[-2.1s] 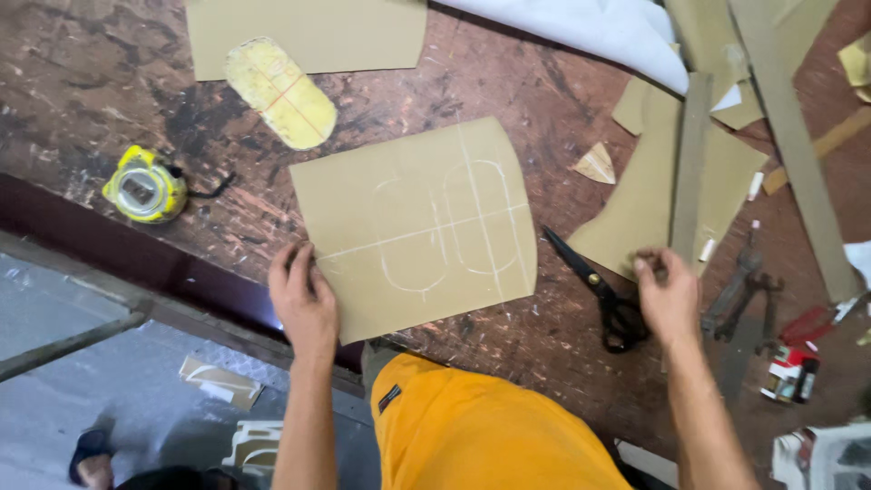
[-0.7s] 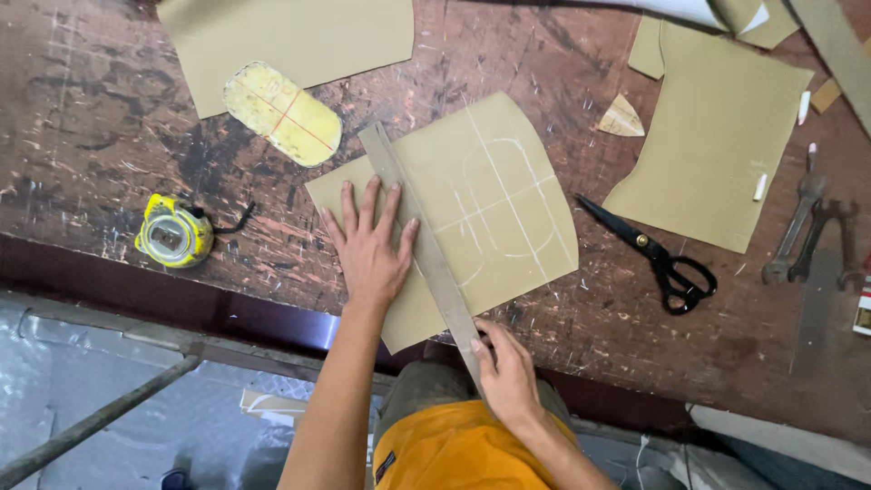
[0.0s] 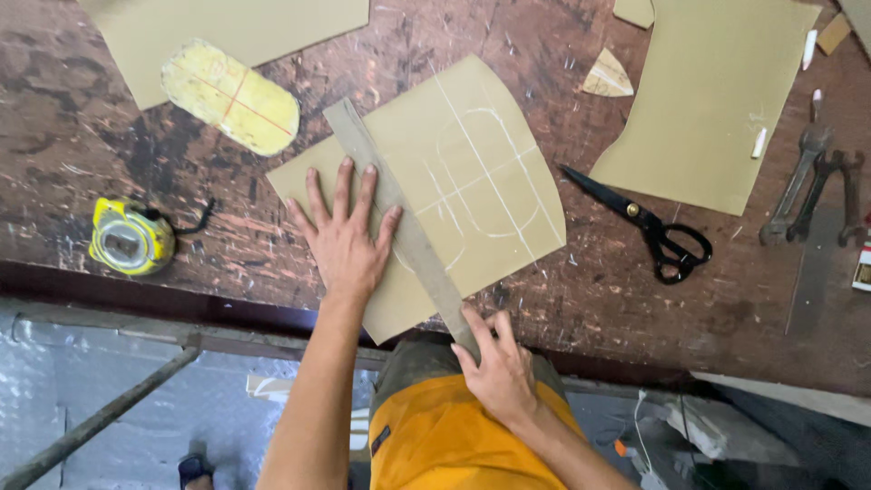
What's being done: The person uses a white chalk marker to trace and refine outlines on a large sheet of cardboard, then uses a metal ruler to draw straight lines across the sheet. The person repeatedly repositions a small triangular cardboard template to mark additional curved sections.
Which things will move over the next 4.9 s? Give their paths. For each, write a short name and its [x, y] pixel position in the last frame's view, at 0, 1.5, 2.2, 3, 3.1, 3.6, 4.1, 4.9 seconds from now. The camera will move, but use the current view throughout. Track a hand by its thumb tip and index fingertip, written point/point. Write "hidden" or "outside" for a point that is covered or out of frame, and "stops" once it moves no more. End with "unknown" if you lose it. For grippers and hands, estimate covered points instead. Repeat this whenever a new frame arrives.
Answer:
long grey ruler: [408, 238] [418, 249] [424, 252] [425, 250] [425, 250] [425, 248] [423, 242] [421, 239]
white chalk marker: hidden [512, 312] [440, 160] [438, 162] [431, 164] [379, 122] hidden hidden
left hand: [397, 211]/[370, 168] [420, 262]/[371, 161] stops
right hand: [455, 350]/[466, 308] [494, 283]/[483, 275] [422, 166]/[408, 165] [440, 144]/[430, 154] [431, 142]/[426, 150] [381, 120]/[376, 110] [431, 208]/[427, 205] [503, 343]/[496, 330]

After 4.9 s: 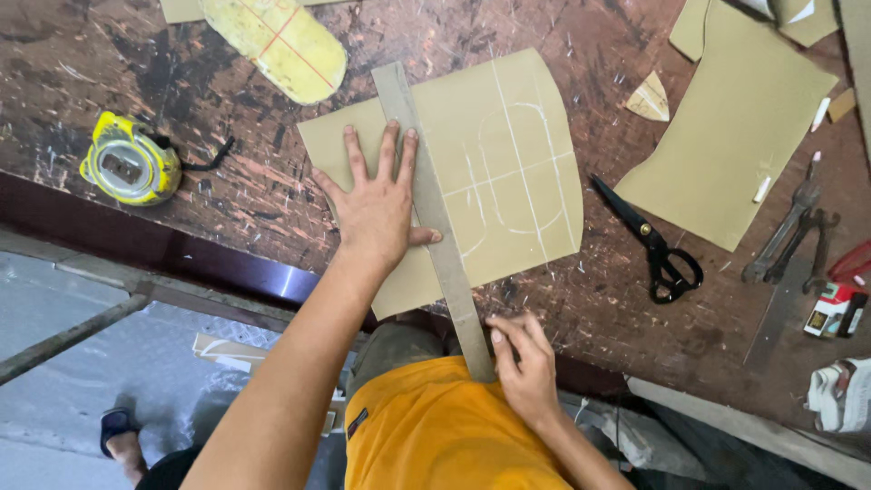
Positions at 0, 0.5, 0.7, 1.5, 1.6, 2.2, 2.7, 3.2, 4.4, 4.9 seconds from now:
long grey ruler: [435, 222] [436, 225] [436, 224] [476, 207] [570, 150] [710, 74] [445, 189] [430, 205] [427, 194] [426, 194]
white chalk marker: hidden hidden hidden hidden hidden hidden hidden hidden [487, 249] [430, 139]
left hand: [435, 244]/[407, 130] [432, 244]/[405, 128] [432, 244]/[406, 129] [415, 190]/[358, 106] [364, 184]/[314, 132] [305, 94]/[272, 43] [356, 140]/[343, 91] [401, 160]/[387, 119] [404, 163]/[401, 123] [414, 167]/[409, 125]
right hand: [495, 336]/[490, 323] [466, 257]/[464, 251] [474, 279]/[470, 275] [517, 357]/[536, 329] [566, 327]/[595, 306] [688, 219]/[730, 192] [497, 317]/[519, 285] [455, 354]/[482, 324] [493, 262]/[493, 237] [439, 145]/[429, 132]

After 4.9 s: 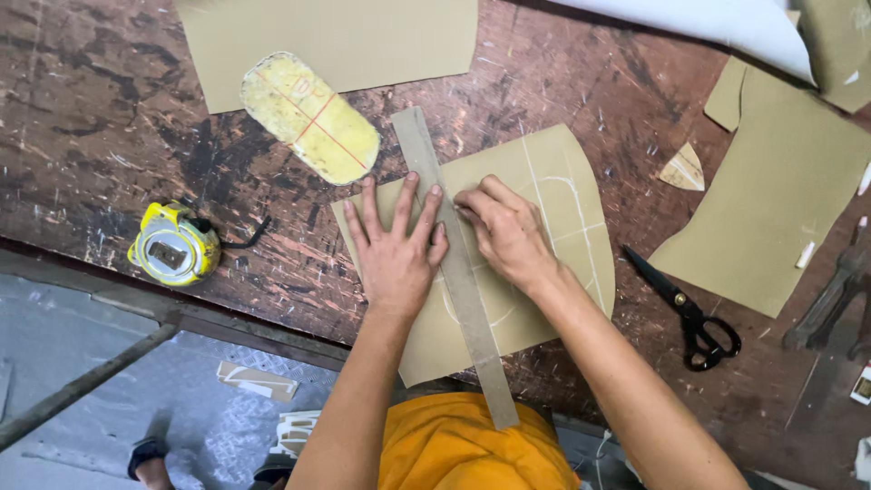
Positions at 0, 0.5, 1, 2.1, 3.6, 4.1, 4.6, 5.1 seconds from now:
long grey ruler: [456, 268] [457, 268] [457, 270] [807, 175] [822, 187] stops
small triangular cardboard template: [683, 170] [683, 170] [683, 170] [683, 170] [557, 336] [553, 301] [559, 310] [559, 313]
left hand: [441, 228]/[436, 189] [447, 232]/[442, 191] [442, 226]/[434, 184] [411, 284]/[415, 249] [551, 346]/[547, 338] [542, 320]/[537, 312] [550, 331]/[550, 300] [550, 332]/[549, 299]
right hand: [467, 213]/[457, 200] [449, 144]/[440, 137] [552, 354]/[534, 365] [727, 291]/[767, 280] [585, 304]/[586, 290] [565, 310]/[563, 294] [566, 317]/[563, 292] [572, 325]/[565, 296]

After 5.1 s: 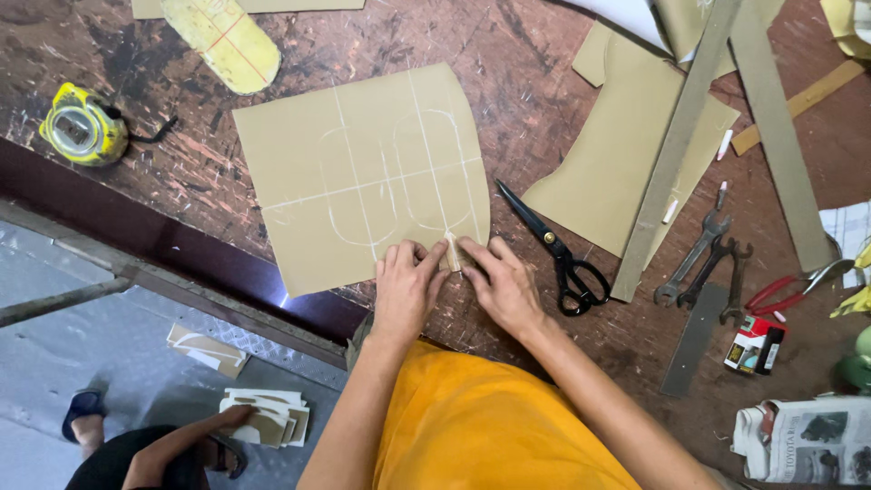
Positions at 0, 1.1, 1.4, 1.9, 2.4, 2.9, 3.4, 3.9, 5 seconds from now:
small triangular cardboard template: [452, 255] [456, 255] [455, 255] [456, 256] [462, 257] [468, 252] stops
white chalk marker: hidden hidden hidden hidden [513, 275] [458, 223] hidden hidden hidden
left hand: [445, 274]/[444, 240] [446, 274]/[444, 240] [445, 275]/[446, 240] [441, 286]/[449, 245] [441, 288]/[450, 246] [447, 286]/[453, 246] [450, 288]/[454, 250] stops
right hand: [468, 272]/[463, 243] [475, 270]/[466, 245] [472, 269]/[465, 244] [473, 267]/[464, 247] [507, 279]/[492, 272] [465, 221]/[456, 215] [461, 234]/[456, 228] [489, 266]/[484, 259] [481, 241]/[471, 237]

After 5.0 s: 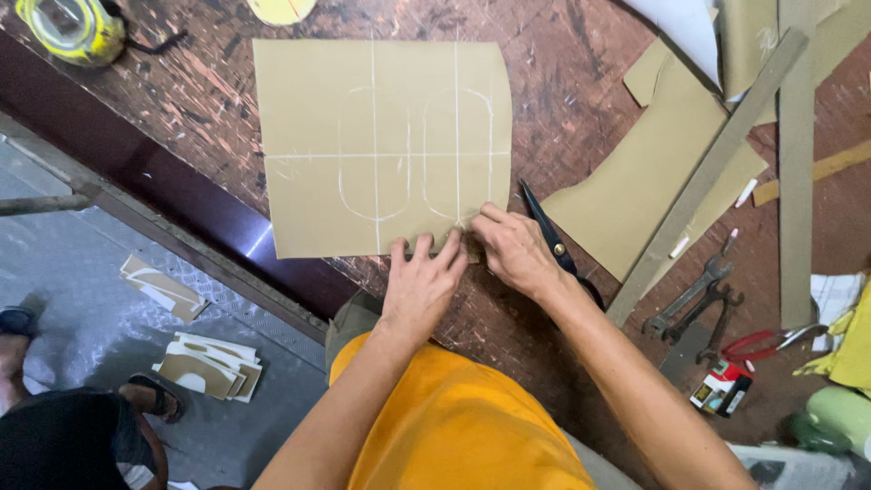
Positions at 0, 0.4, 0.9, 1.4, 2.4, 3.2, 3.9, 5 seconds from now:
white chalk marker: hidden [509, 245] hidden hidden [449, 247] [456, 237] [476, 213] [470, 215]
left hand: [445, 279]/[458, 246] [445, 278]/[461, 240] [456, 279]/[460, 242] [481, 294]/[473, 253] [505, 280]/[481, 256] [506, 286]/[482, 255] [506, 291]/[483, 251] [501, 282]/[478, 250]
right hand: [486, 237]/[478, 231] [515, 248]/[515, 242] [478, 267]/[475, 247] [483, 281]/[485, 257] [457, 246]/[448, 240] [467, 233]/[458, 229] [484, 212]/[477, 208] [479, 215]/[470, 207]

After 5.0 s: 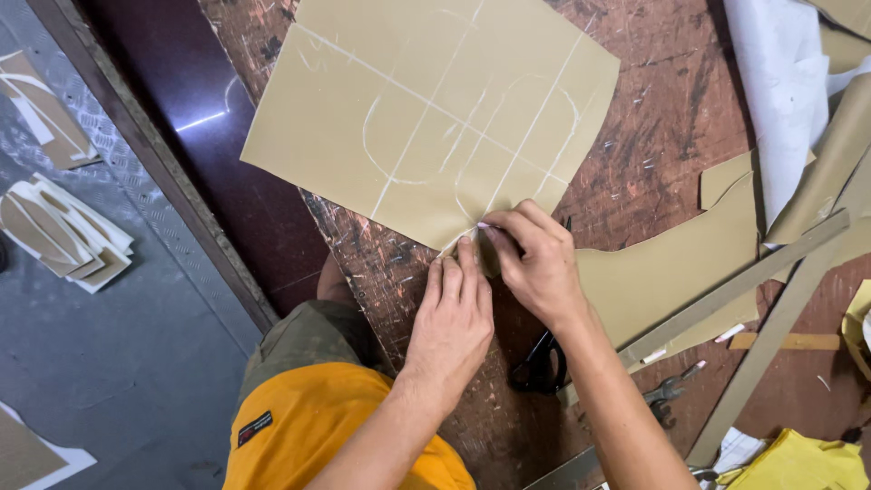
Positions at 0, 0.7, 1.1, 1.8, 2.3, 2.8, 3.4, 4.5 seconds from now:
small triangular cardboard template: [463, 245] [454, 251] [457, 251] [463, 252] [460, 377] [412, 301] [380, 214] [377, 215]
white chalk marker: [485, 226] [459, 238] [439, 260] hidden hidden hidden hidden hidden
left hand: [476, 310]/[468, 265] [477, 316]/[467, 269] [475, 331]/[472, 277] [465, 277]/[451, 222] [452, 374]/[452, 357] [400, 303]/[404, 291] [345, 223]/[372, 199] [343, 224]/[378, 198]
right hand: [494, 231]/[490, 217] [469, 239]/[463, 229] [455, 257]/[443, 253] [557, 359]/[535, 356] [505, 378]/[494, 350] [426, 302]/[429, 280] [394, 226]/[405, 218] [390, 240]/[403, 213]

